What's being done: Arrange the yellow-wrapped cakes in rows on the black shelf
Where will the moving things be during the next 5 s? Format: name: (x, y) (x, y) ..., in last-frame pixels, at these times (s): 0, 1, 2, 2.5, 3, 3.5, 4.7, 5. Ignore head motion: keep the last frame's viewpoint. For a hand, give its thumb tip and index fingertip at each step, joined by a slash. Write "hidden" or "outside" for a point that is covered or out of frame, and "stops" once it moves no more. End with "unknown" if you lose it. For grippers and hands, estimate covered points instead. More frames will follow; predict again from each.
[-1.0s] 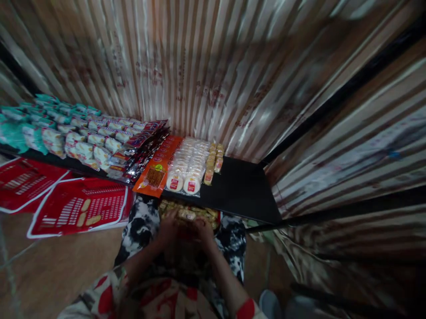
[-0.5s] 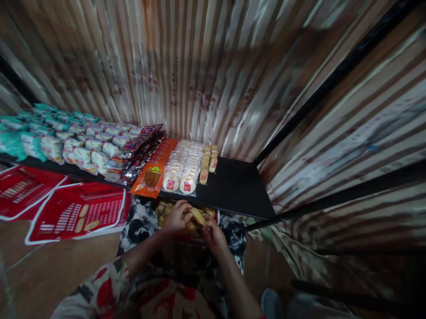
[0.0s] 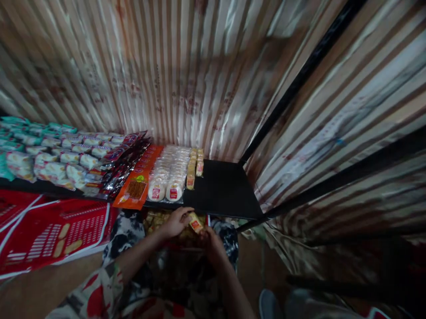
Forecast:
yellow-wrapped cake: (195, 223) (209, 185) (200, 172) stops
yellow-wrapped cake: hidden hidden hidden hidden hidden hidden (190, 224) (197, 217)
left hand: (192, 218)/(194, 211) (205, 198)/(205, 196) unknown
right hand: (204, 225)/(203, 228) (210, 189)/(210, 184) (203, 175)/(202, 171) (201, 193)/(200, 187) (172, 232)/(168, 225) (170, 240)/(166, 231) (193, 225)/(190, 223) (202, 218)/(199, 219)

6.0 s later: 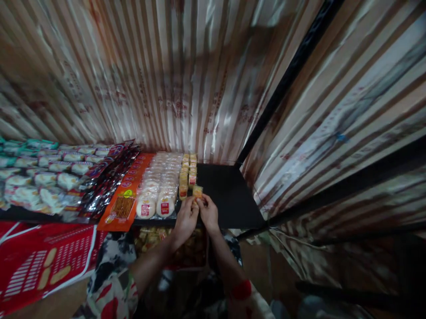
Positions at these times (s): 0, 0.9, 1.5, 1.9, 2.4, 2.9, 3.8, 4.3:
yellow-wrapped cake: (197, 192) (192, 186) stops
yellow-wrapped cake: hidden hidden hidden hidden (182, 238) (191, 243) (198, 209) (192, 191)
left hand: (195, 205)/(198, 197) (196, 196)/(196, 190) (177, 245)/(181, 240) (176, 248)/(178, 237) (172, 246)/(176, 231) (183, 241)/(186, 232) (192, 216)/(189, 212) (190, 209)/(190, 201)
right hand: (199, 199)/(199, 195) (196, 192)/(195, 185) (189, 242)/(186, 234) (186, 242)/(183, 232) (191, 240)/(189, 240) (200, 237)/(198, 247) (199, 212)/(201, 205) (196, 195)/(195, 185)

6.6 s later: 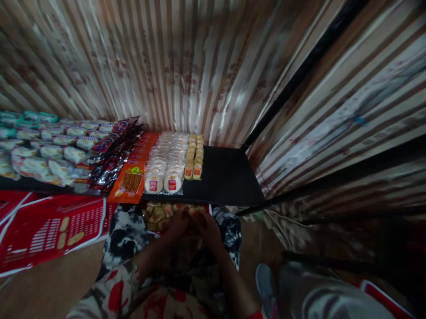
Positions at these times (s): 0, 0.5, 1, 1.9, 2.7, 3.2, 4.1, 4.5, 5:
yellow-wrapped cake: (194, 211) (201, 211) (206, 202) (198, 176) stops
left hand: (188, 218)/(191, 205) (195, 215)/(193, 204) (200, 214)/(199, 205) (196, 199)/(201, 187) (177, 224)/(179, 218) (179, 238)/(182, 232) unknown
right hand: (198, 221)/(198, 211) (207, 215)/(209, 202) (209, 203)/(214, 193) (201, 179)/(202, 170) (194, 219)/(191, 212) (189, 226)/(187, 221) (197, 220)/(193, 219) (201, 218)/(195, 213) (205, 225)/(199, 221)

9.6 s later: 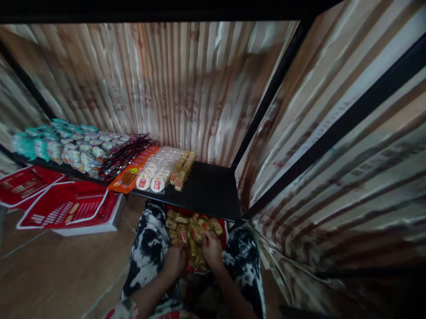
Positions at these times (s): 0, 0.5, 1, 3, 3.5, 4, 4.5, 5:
yellow-wrapped cake: (198, 235) (195, 220) (198, 219) (202, 159) stops
left hand: (181, 253)/(187, 251) (178, 223)/(180, 214) (191, 221)/(193, 210) unknown
right hand: (206, 238)/(199, 235) (206, 225)/(200, 223) (207, 218)/(200, 216) (202, 162)/(204, 161) (202, 160)/(201, 160) (205, 182)/(204, 177) (191, 226)/(186, 218) (187, 225)/(184, 220)

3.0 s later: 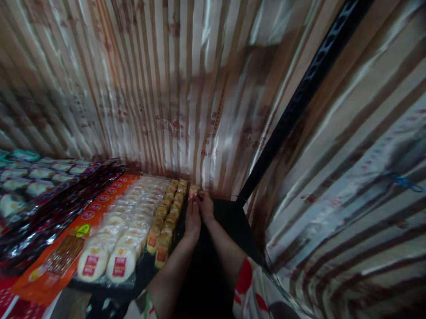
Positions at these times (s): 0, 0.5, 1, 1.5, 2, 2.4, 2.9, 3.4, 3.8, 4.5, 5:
yellow-wrapped cake: hidden hidden hidden hidden outside outside outside outside (203, 293) (204, 262) (200, 215)
right hand: (195, 197)/(197, 195) (194, 194)/(193, 193) (204, 242)/(201, 229) outside outside outside outside (221, 308)/outside (215, 287)/(207, 295) (208, 265)/(202, 243) (201, 224)/(199, 218)

